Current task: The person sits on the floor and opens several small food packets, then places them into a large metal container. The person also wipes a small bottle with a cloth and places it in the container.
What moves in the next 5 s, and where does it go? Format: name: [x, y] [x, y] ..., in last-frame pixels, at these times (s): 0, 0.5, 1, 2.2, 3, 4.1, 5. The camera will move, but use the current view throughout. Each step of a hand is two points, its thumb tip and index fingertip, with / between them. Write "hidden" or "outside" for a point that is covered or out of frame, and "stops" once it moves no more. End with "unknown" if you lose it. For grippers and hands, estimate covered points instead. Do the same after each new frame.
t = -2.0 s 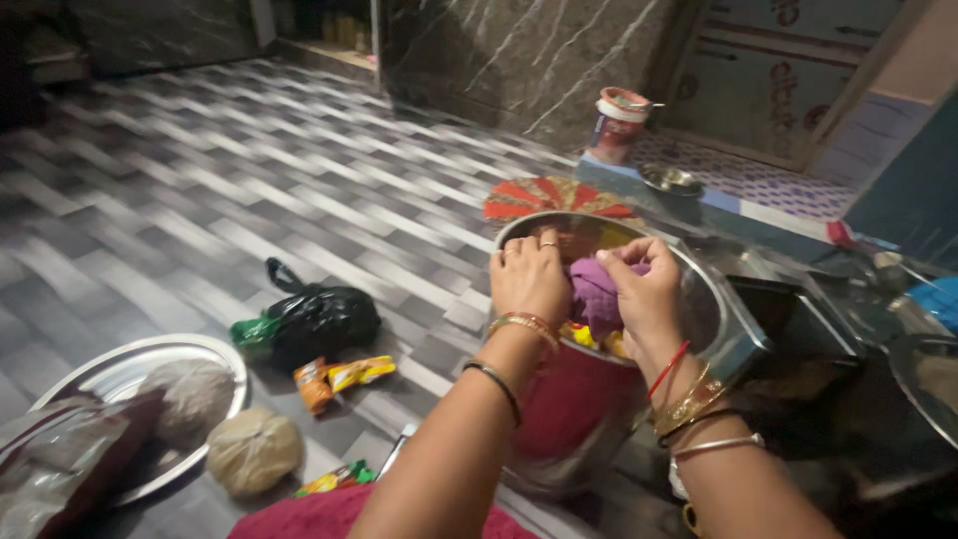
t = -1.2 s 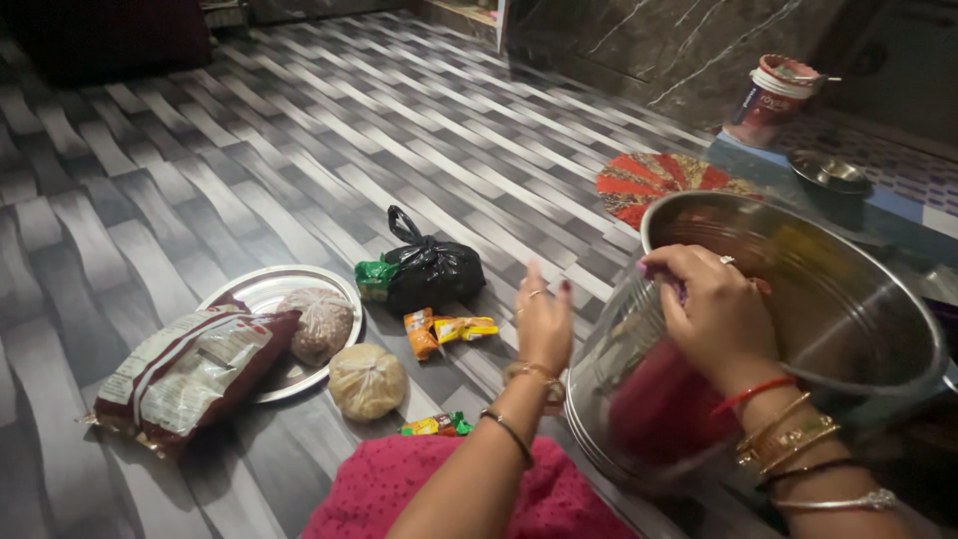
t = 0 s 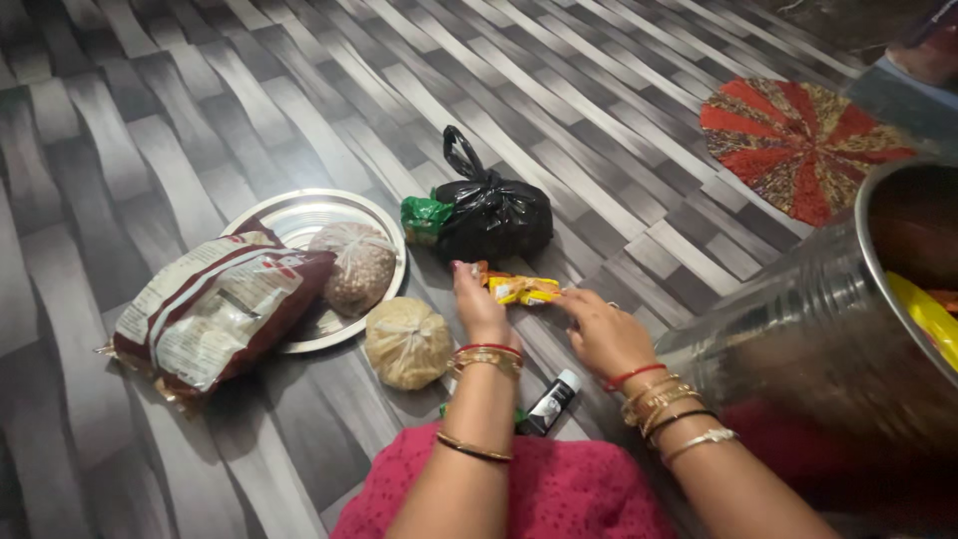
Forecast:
purple cloth: hidden hidden hidden [662, 422] [660, 414] [720, 519] [672, 463]
yellow vermicelli packet: [522, 290] [518, 284] [525, 299] [572, 321] [591, 345] [621, 424] [568, 348]
left hand: [456, 264]/[476, 256] [463, 257]/[481, 251] [460, 260]/[481, 254] [561, 314]/[594, 312] [578, 330]/[606, 338] [631, 454]/[652, 434] [582, 370]/[593, 348]
right hand: [573, 331]/[559, 303] [553, 325]/[532, 305] [551, 352]/[551, 324] [620, 405]/[635, 374] [629, 394]/[634, 378] [680, 441]/[721, 463] [686, 391]/[671, 376]

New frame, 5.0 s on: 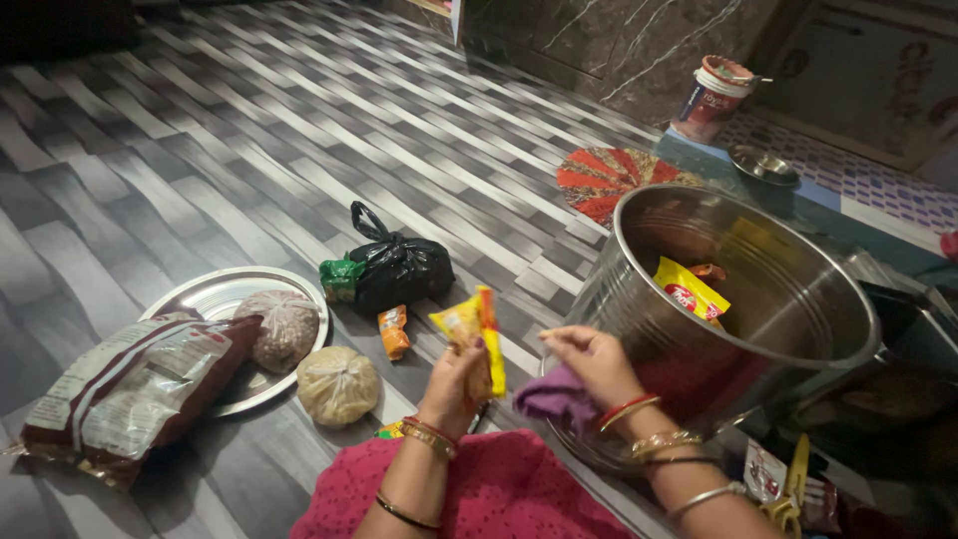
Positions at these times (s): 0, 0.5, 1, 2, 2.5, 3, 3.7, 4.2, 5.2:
purple cloth: [555, 398] [537, 388] [531, 368] [490, 346] [500, 343] [516, 389] stops
yellow vermicelli packet: [474, 341] [471, 340] [436, 313] [418, 317] [440, 314] [491, 340] [499, 381] [510, 390] [509, 386]
left hand: [481, 345]/[489, 331] [459, 340]/[479, 330] [436, 306]/[433, 297] [422, 308]/[416, 305] [426, 306]/[433, 297] [455, 332]/[457, 320] [478, 342]/[483, 345] [494, 354]/[495, 343] [480, 334]/[492, 348]
right hand: [553, 343]/[544, 337] [538, 345]/[528, 341] [529, 346]/[532, 342] [497, 350]/[485, 338] [492, 330]/[490, 325] [520, 324]/[514, 325] [530, 369]/[530, 330] [541, 344]/[519, 358] [563, 341]/[541, 355]

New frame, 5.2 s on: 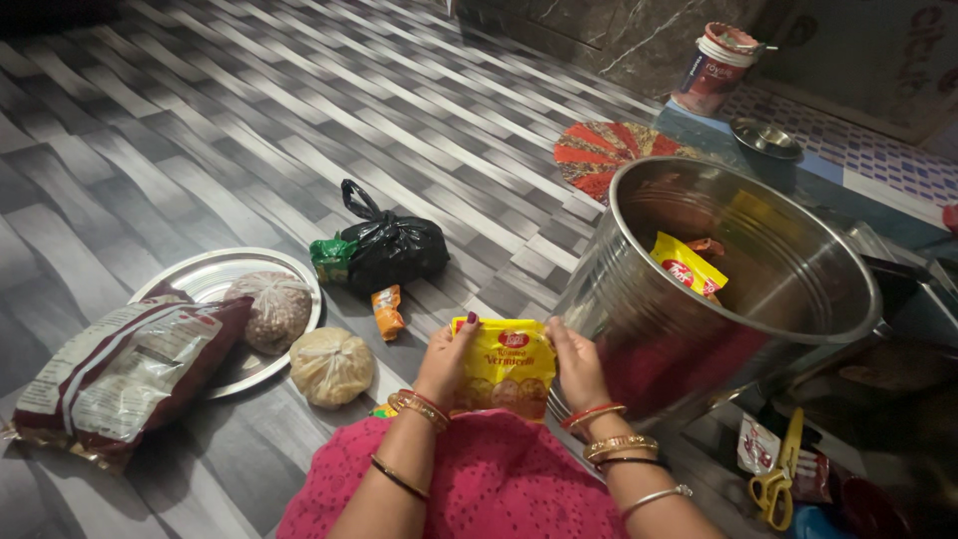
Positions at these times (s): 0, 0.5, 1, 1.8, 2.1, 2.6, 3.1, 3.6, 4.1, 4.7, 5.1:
yellow vermicelli packet: [503, 368] [501, 367] [500, 362] [476, 377] [496, 357] [498, 330] [485, 321] [476, 311] [516, 357] [535, 377] [547, 377]
left hand: [473, 317]/[486, 330] [473, 318]/[489, 331] [470, 318]/[486, 328] [428, 315]/[457, 326] [418, 305]/[468, 302] [475, 319]/[489, 306] [451, 310]/[476, 299] [433, 306]/[465, 293] [482, 323]/[492, 320] [480, 323]/[479, 328] [522, 338]/[520, 320]
right hand: [557, 322]/[535, 337] [532, 353]/[538, 330] [537, 372]/[534, 362] [472, 425]/[510, 349] [513, 406]/[520, 369] [512, 370]/[523, 324] [504, 352]/[509, 327] [547, 315]/[547, 319] [547, 321]/[531, 309] [571, 332]/[553, 327] [584, 338]/[563, 330]

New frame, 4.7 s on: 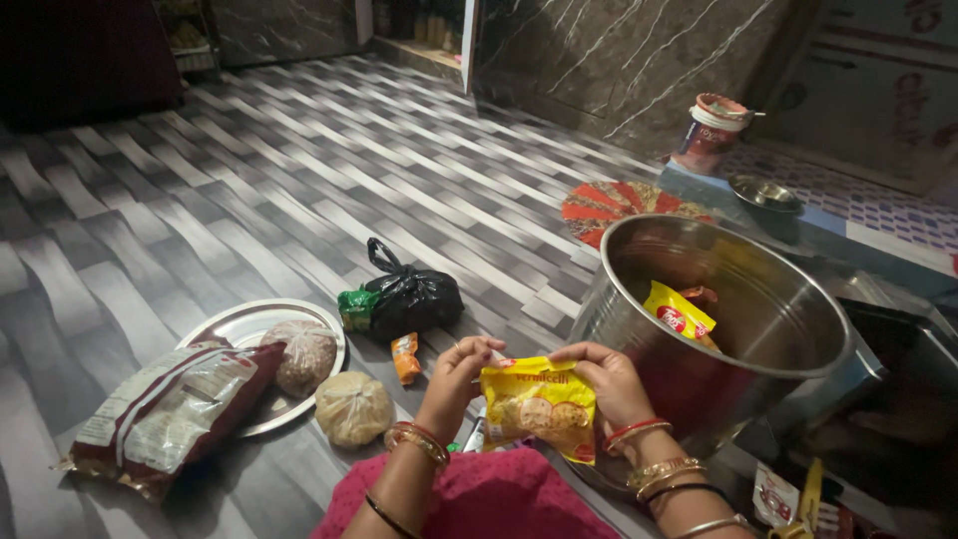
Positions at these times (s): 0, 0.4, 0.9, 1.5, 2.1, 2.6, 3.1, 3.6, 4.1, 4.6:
yellow vermicelli packet: [537, 407] [547, 406] [553, 423] [559, 420] [555, 422] [563, 428] [559, 428] [556, 413] [556, 420] [552, 437]
left hand: [487, 358]/[487, 362] [525, 370]/[523, 355] [544, 370]/[536, 372] [538, 380]/[537, 368] [528, 359]/[532, 367] [525, 373]/[541, 368] [517, 380]/[535, 378] [538, 371]/[536, 349] [537, 372]/[545, 370] [556, 394]/[551, 388]
right hand: [570, 366]/[554, 361] [580, 370]/[561, 363] [580, 372]/[560, 374] [579, 377]/[573, 377] [576, 383]/[572, 383] [586, 389]/[568, 375] [599, 394]/[577, 387] [593, 389]/[584, 380] [587, 393]/[581, 376] [589, 402]/[572, 387]

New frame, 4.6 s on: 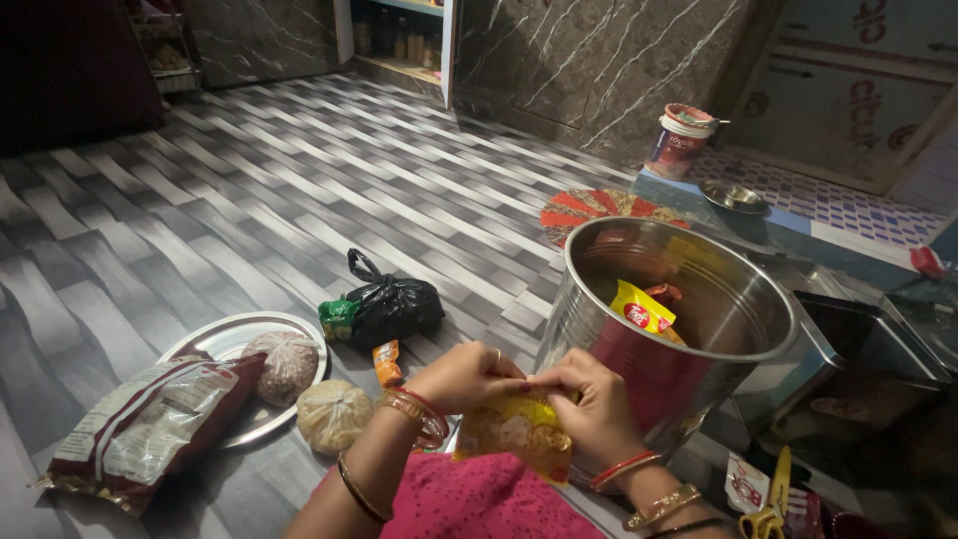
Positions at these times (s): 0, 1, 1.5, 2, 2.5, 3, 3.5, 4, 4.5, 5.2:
yellow vermicelli packet: [516, 428] [521, 407] [510, 426] [507, 436] [500, 436] [504, 439] [505, 454] [508, 443] [526, 439] [521, 416]
left hand: [520, 387]/[518, 383] [515, 379]/[513, 372] [509, 387]/[510, 391] [507, 396]/[512, 401] [500, 395]/[502, 399] [500, 403]/[511, 405] [505, 421]/[519, 420] [513, 423]/[517, 409] [524, 421]/[526, 406] [499, 392]/[520, 386]
right hand: [551, 393]/[533, 379] [556, 377]/[547, 367] [565, 406]/[562, 379] [563, 422]/[568, 401] [570, 418]/[570, 413] [557, 403]/[543, 410] [548, 430]/[538, 418] [550, 426]/[554, 416] [550, 413]/[552, 417] [542, 415]/[544, 388]

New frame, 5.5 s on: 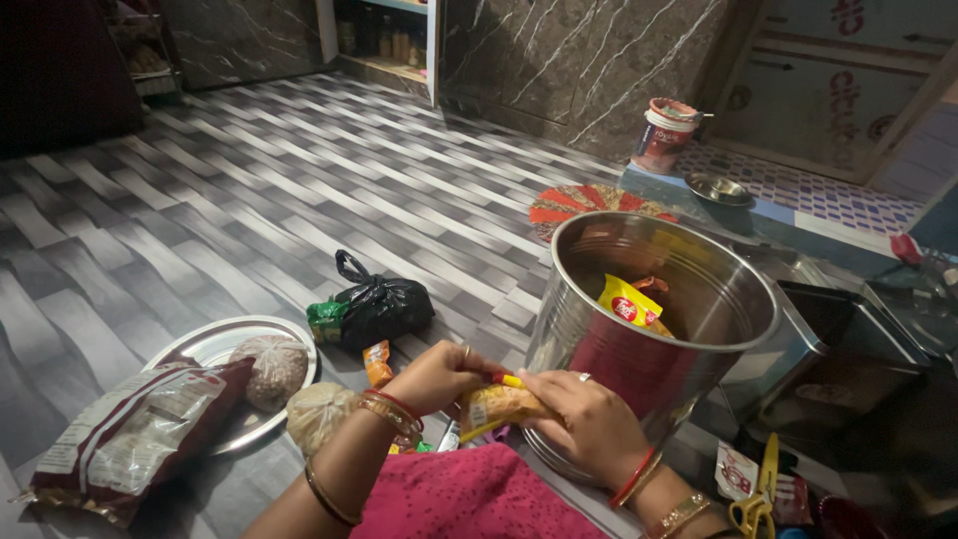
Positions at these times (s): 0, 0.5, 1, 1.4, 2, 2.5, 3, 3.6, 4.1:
yellow vermicelli packet: [503, 404] [515, 393] [515, 392] [509, 391] [474, 429] [464, 389] [466, 387] [468, 386] [463, 365]
left hand: [486, 383]/[505, 376] [502, 424]/[500, 364] [484, 410]/[486, 369] [513, 412]/[494, 362] [474, 390]/[503, 413] [466, 383]/[477, 383] [473, 388]/[487, 389] [479, 396]/[490, 391] [465, 378]/[463, 341]
right hand: [530, 424]/[522, 373] [539, 412]/[536, 372] [542, 417]/[539, 377] [523, 405]/[519, 378] [501, 397]/[484, 382] [491, 359]/[487, 322] [482, 356]/[467, 338] [479, 353]/[478, 340] [469, 386]/[475, 372]

